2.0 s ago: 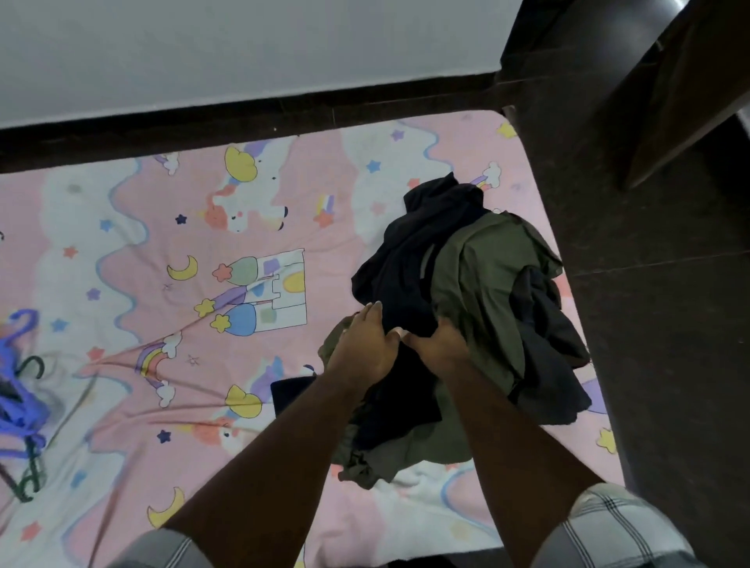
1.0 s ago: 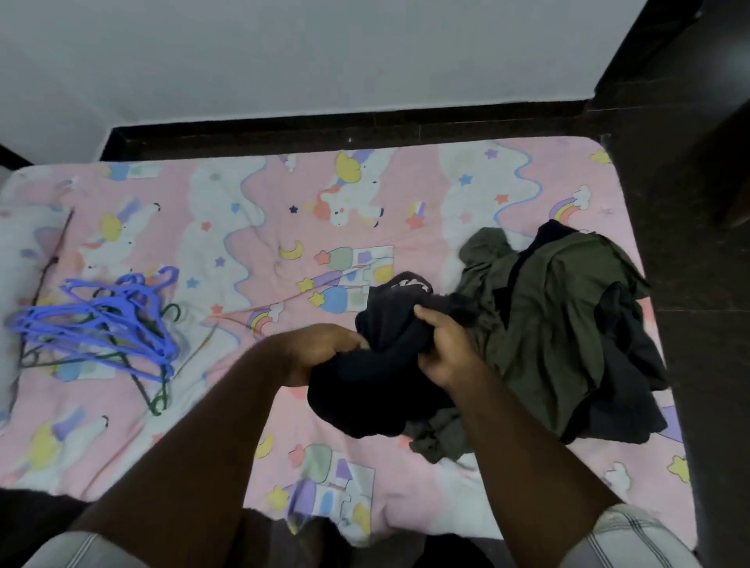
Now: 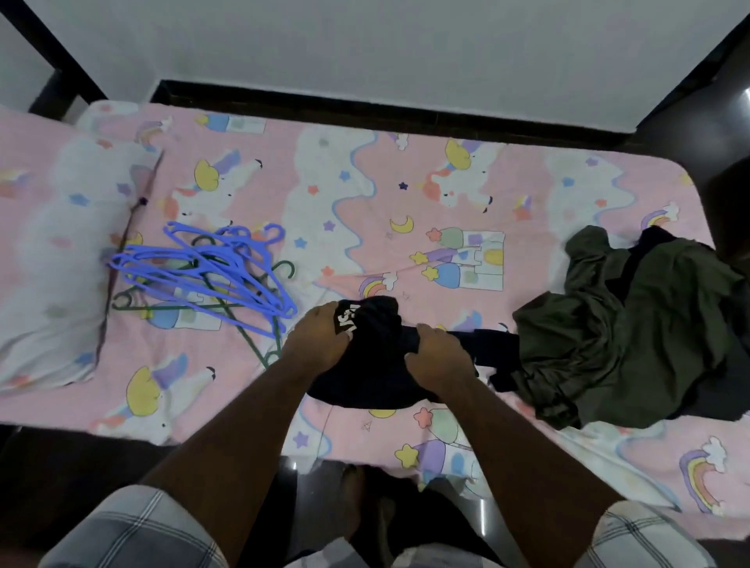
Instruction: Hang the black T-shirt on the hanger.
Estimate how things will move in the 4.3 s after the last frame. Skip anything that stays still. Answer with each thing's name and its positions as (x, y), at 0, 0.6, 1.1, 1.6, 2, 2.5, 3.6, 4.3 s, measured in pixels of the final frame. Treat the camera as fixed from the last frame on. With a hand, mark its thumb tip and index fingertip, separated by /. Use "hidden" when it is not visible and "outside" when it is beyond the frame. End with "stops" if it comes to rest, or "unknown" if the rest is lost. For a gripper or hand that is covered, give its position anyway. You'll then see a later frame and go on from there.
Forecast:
black NASA T-shirt: (375, 363) (384, 356) (385, 329) (374, 331) (371, 330) (375, 270) outside (394, 227)
left hand: (346, 333)/(333, 304) (376, 313)/(356, 300) (330, 234)/(319, 222) (335, 249)/(336, 241) (325, 255)/(327, 251) (305, 179)/(318, 177) outside (294, 269)/(315, 267)
right hand: (410, 356)/(419, 334) (397, 321)/(400, 312) (428, 227)/(431, 228) (383, 252)/(386, 255) (389, 257)/(386, 255) (433, 174)/(421, 171) outside (429, 297)/(417, 289)

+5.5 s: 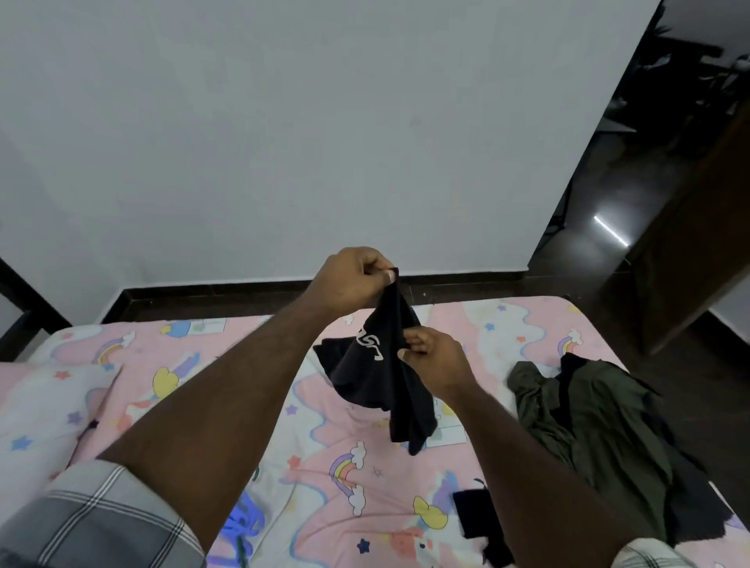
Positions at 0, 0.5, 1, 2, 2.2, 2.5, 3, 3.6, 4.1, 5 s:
black NASA T-shirt: (381, 363) (391, 352) (355, 378) (358, 344) (353, 343) (349, 371) (352, 483) (344, 498) (342, 476) (337, 493)
blue plastic hanger: hidden hidden hidden hidden hidden hidden hidden hidden (174, 472) (150, 486)
left hand: (390, 274)/(391, 279) (360, 205)/(365, 205) (325, 222)/(337, 218) (220, 210)/(234, 207) (214, 208)/(228, 206) (245, 262)/(252, 266) (266, 398)/(264, 389) (291, 486)/(276, 469) (226, 533)/(218, 520) (162, 516)/(168, 507)
right hand: (400, 353)/(401, 333) (427, 329)/(438, 326) (395, 365)/(390, 363) (444, 198)/(436, 185) (445, 183)/(436, 171) (451, 231)/(441, 218) (424, 385)/(419, 370) (377, 467)/(379, 441) (278, 506)/(283, 487) (209, 493)/(209, 488)

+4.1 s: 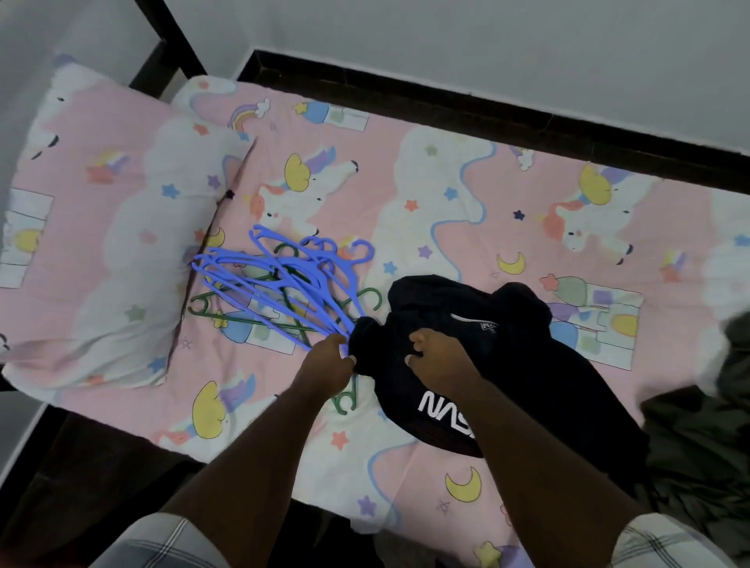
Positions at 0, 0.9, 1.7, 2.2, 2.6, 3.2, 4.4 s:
black NASA T-shirt: (486, 357) (467, 366) (467, 366) (487, 375) (475, 373) (481, 367) (485, 369)
blue plastic hanger: (307, 279) (281, 280) (447, 288) (415, 310) (404, 313) (409, 316) (497, 323)
left hand: (351, 357)/(342, 340) (290, 312)/(296, 305) (424, 279)/(425, 271) (392, 305)/(395, 292) (381, 311)/(383, 297) (388, 308)/(385, 300) (454, 334)/(452, 338)
right hand: (409, 358)/(414, 338) (335, 309)/(336, 305) (511, 310)/(508, 297) (521, 354)/(517, 357) (494, 339)/(504, 350) (498, 333)/(500, 342) (526, 317)/(524, 307)

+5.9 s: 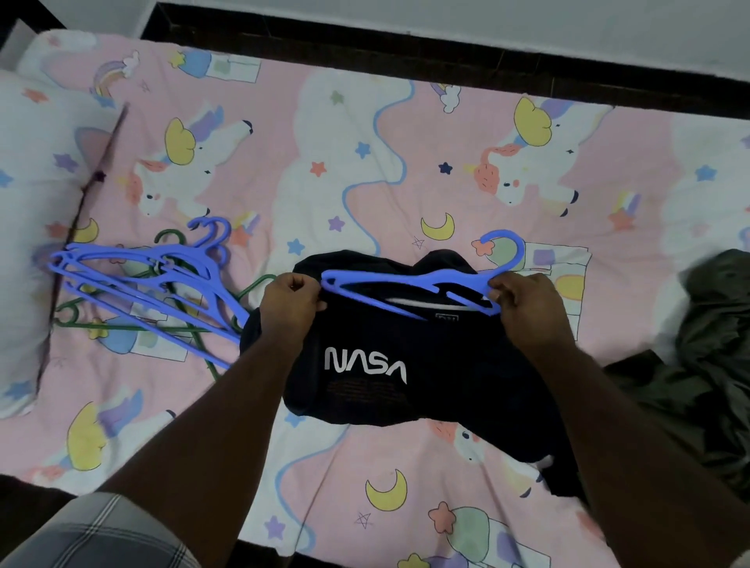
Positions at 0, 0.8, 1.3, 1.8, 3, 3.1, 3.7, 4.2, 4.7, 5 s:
black NASA T-shirt: (404, 357) (392, 356) (390, 298) hidden hidden hidden hidden hidden hidden hidden
blue plastic hanger: (451, 290) (411, 285) (421, 152) hidden hidden hidden hidden hidden hidden hidden
left hand: (313, 283)/(317, 287) (349, 296)/(357, 285) (274, 180)/(291, 182) unknown
right hand: (501, 290)/(495, 287) (464, 279)/(448, 275) (622, 211)/(589, 191) unknown

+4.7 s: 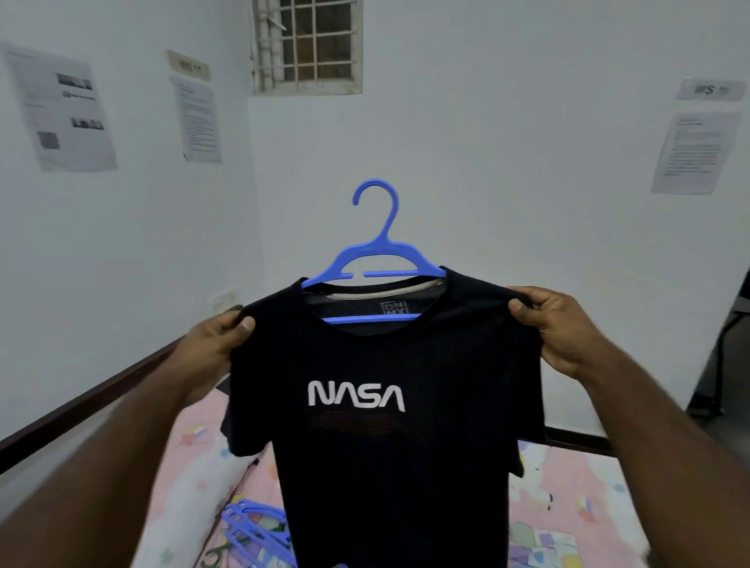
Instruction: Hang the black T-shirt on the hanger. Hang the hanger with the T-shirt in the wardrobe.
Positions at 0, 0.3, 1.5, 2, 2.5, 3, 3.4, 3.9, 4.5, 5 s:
black NASA T-shirt: (389, 427) (374, 422) (378, 455) outside hidden hidden hidden hidden hidden hidden
blue plastic hanger: (377, 262) (377, 259) (347, 274) (210, 391) hidden hidden hidden hidden hidden hidden
left hand: (256, 320)/(268, 317) (239, 311)/(262, 310) (160, 334)/(169, 329) outside unknown
right hand: (511, 305)/(496, 293) (504, 309)/(486, 296) (478, 317)/(452, 304) (379, 353)/(344, 341) outside unknown

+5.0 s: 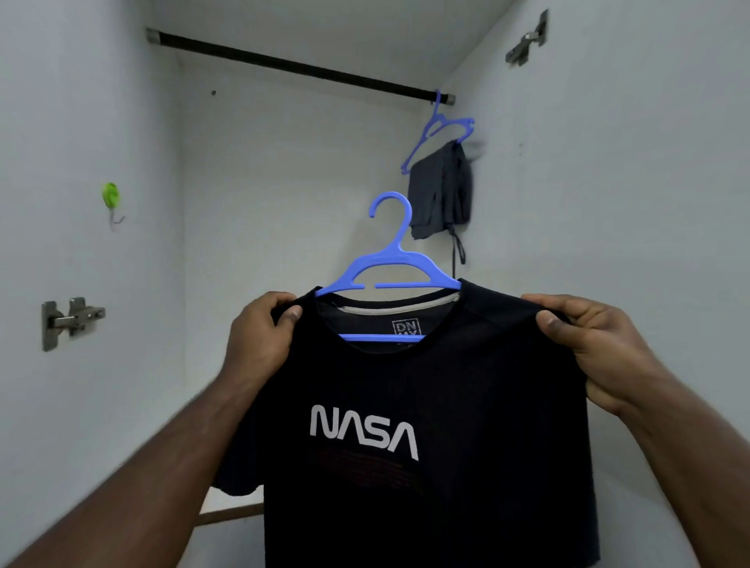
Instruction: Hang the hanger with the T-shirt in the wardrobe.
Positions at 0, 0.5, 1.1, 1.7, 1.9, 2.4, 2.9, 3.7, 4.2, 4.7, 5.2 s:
black NASA T-shirt: (416, 445) (397, 362) (402, 283) (424, 225) (422, 221) (431, 221) (426, 224) (435, 241) (414, 249) stops
blue plastic hanger: (390, 272) (381, 236) (374, 177) (394, 116) (399, 114) (407, 122) stops
left hand: (294, 308)/(296, 300) (308, 265)/(303, 249) (347, 233)/(341, 212) (383, 191)/(377, 173) (387, 181)/(382, 164) (393, 186)/(389, 169) (365, 179)/(387, 185) (385, 221)/(397, 218) (386, 255)/(378, 235) (406, 274)/(389, 245) (434, 286)/(414, 250)
right hand: (533, 317)/(520, 301) (474, 264)/(466, 253) (432, 191)/(424, 184) (439, 122)/(439, 117) (443, 110)/(443, 109) (443, 125)/(447, 117) (440, 127)/(444, 121) (475, 153)/(479, 132) (420, 246)/(423, 219) (440, 288)/(444, 247) (459, 288)/(466, 242)

